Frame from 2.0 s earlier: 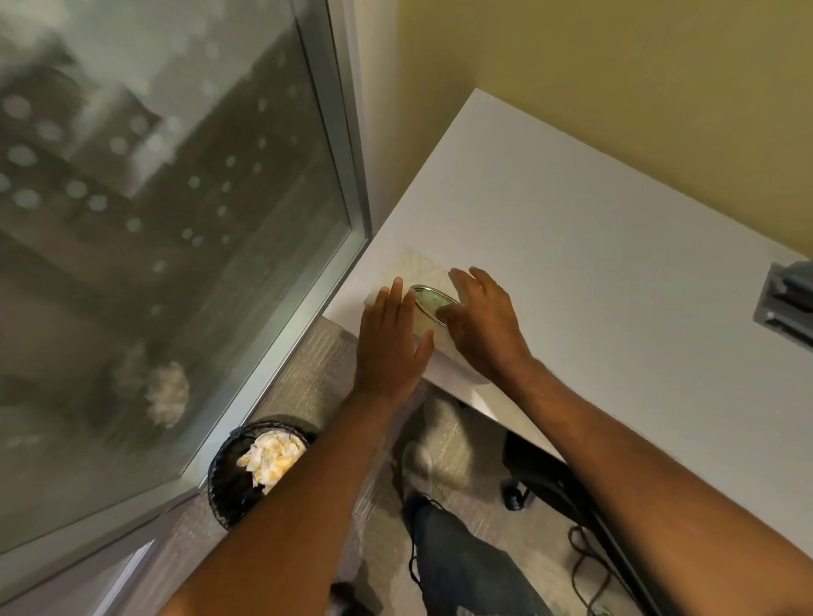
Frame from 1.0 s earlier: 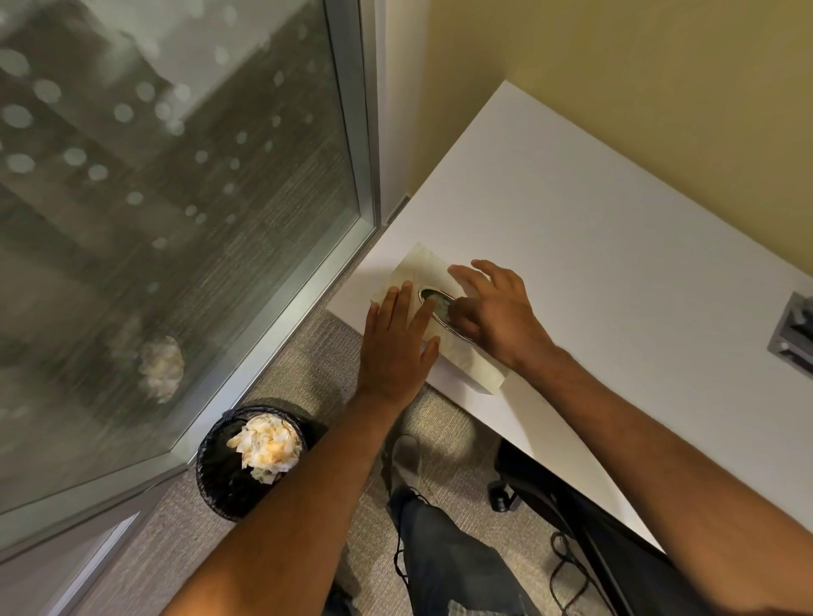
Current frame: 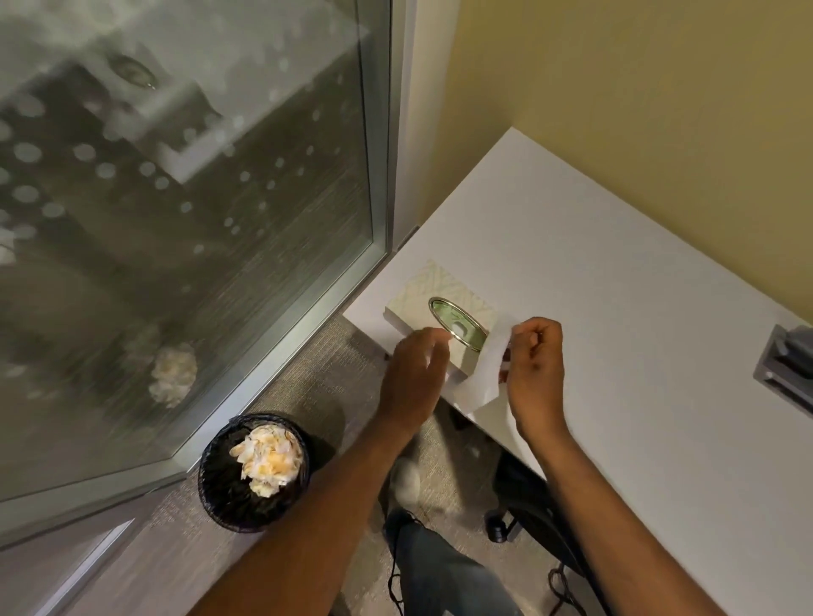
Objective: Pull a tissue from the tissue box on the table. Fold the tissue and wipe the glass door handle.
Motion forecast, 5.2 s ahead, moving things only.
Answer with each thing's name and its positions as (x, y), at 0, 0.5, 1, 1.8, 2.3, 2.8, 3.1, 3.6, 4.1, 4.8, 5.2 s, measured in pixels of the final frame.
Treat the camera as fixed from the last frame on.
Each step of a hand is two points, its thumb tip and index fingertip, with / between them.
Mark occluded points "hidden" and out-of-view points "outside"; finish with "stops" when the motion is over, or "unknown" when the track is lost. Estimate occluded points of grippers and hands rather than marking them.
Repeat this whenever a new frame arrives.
white tissue: (492, 366) (319, 420) outside outside outside outside outside outside outside outside outside
left hand: (445, 341)/(454, 343) (299, 410)/(311, 419) outside outside outside outside outside outside unknown
right hand: (524, 330)/(519, 332) (317, 423)/(317, 403) outside unknown

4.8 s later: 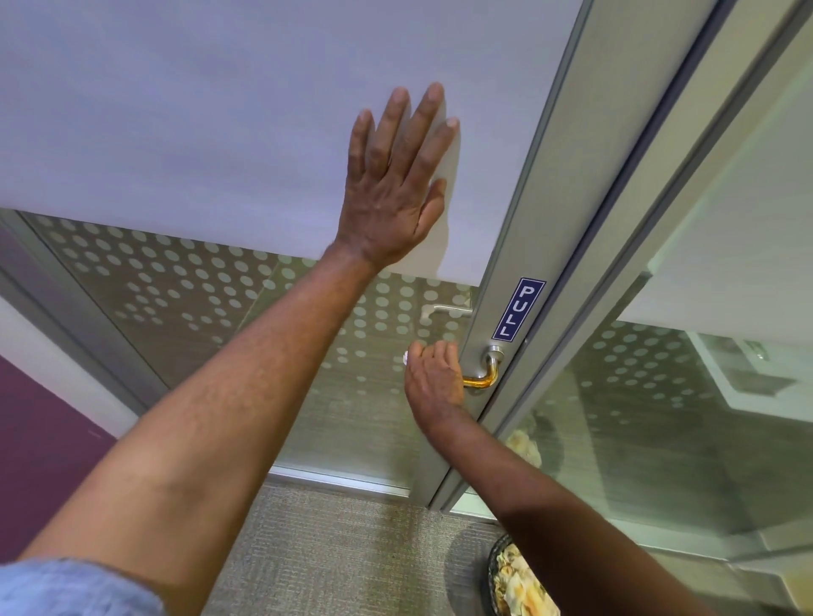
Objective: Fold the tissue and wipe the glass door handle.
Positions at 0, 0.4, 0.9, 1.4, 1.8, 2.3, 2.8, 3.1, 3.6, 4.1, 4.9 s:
white tissue: (408, 358) (418, 363) (418, 356) (422, 364) (437, 380) (422, 383) (414, 366) (435, 380) (437, 400) (447, 381) (467, 390)
right hand: (424, 380)/(424, 363) (428, 377)/(429, 366) (423, 354)/(436, 379) (447, 403)/(439, 359) (422, 386)/(456, 394) (442, 401)/(440, 365) (409, 357)/(429, 374) (442, 387)/(455, 382) (430, 387)/(465, 386) (479, 396)/(464, 370) (499, 404)/(479, 373)

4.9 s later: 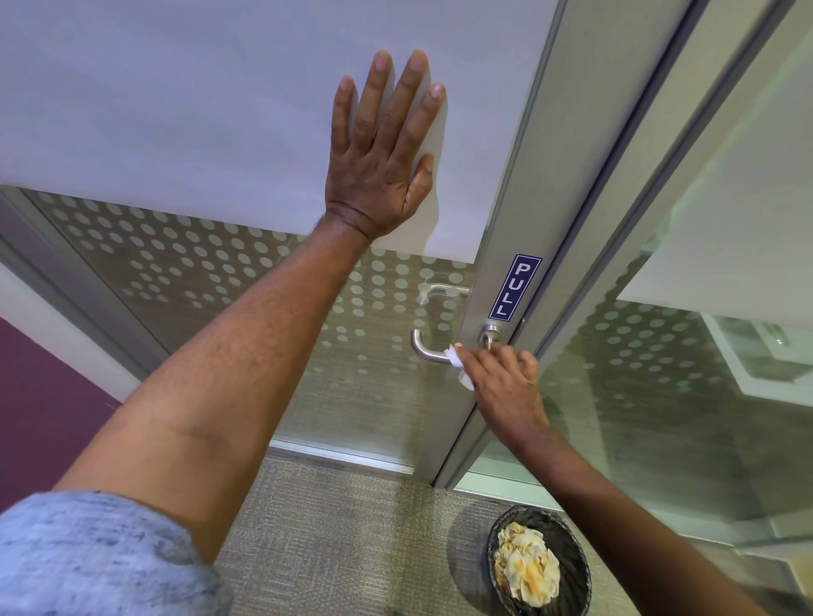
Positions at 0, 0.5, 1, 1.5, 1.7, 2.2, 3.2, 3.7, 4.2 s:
white tissue: (459, 365) (457, 375) (478, 363) (476, 366) (471, 366) (466, 363) (462, 367) stops
right hand: (490, 378)/(470, 347) (467, 362)/(476, 360) (488, 371)/(483, 348) (502, 349)/(491, 345) (494, 349)/(486, 351) (497, 344)/(474, 346) (493, 339)/(483, 344) (491, 341)/(484, 345) (482, 345)/(474, 348)

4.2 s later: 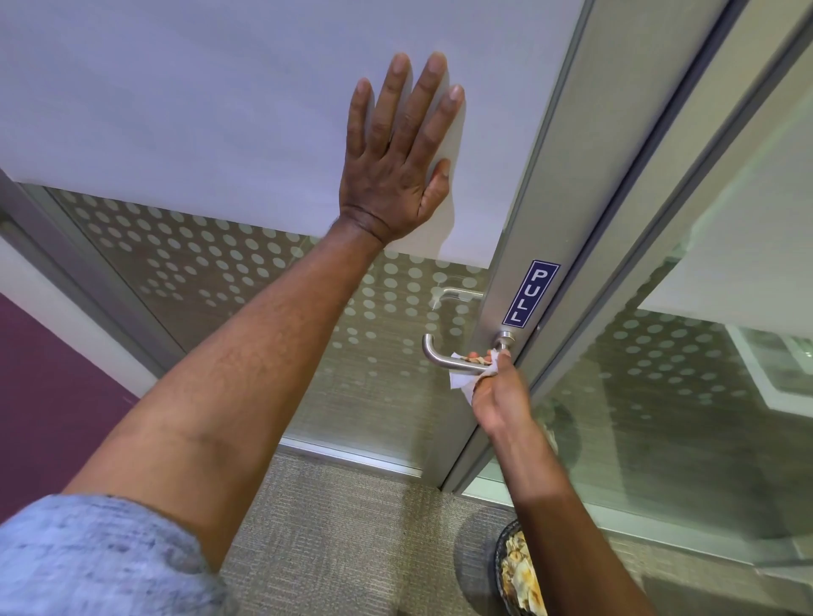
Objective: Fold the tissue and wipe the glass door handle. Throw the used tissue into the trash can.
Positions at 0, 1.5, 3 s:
white tissue: (471, 375) (498, 374) (588, 501)
left hand: (439, 155)/(439, 88) (437, 157)/(439, 91) (534, 381)/(529, 333)
right hand: (495, 352)/(486, 354) (460, 406)/(465, 356) (590, 506)/(589, 502)

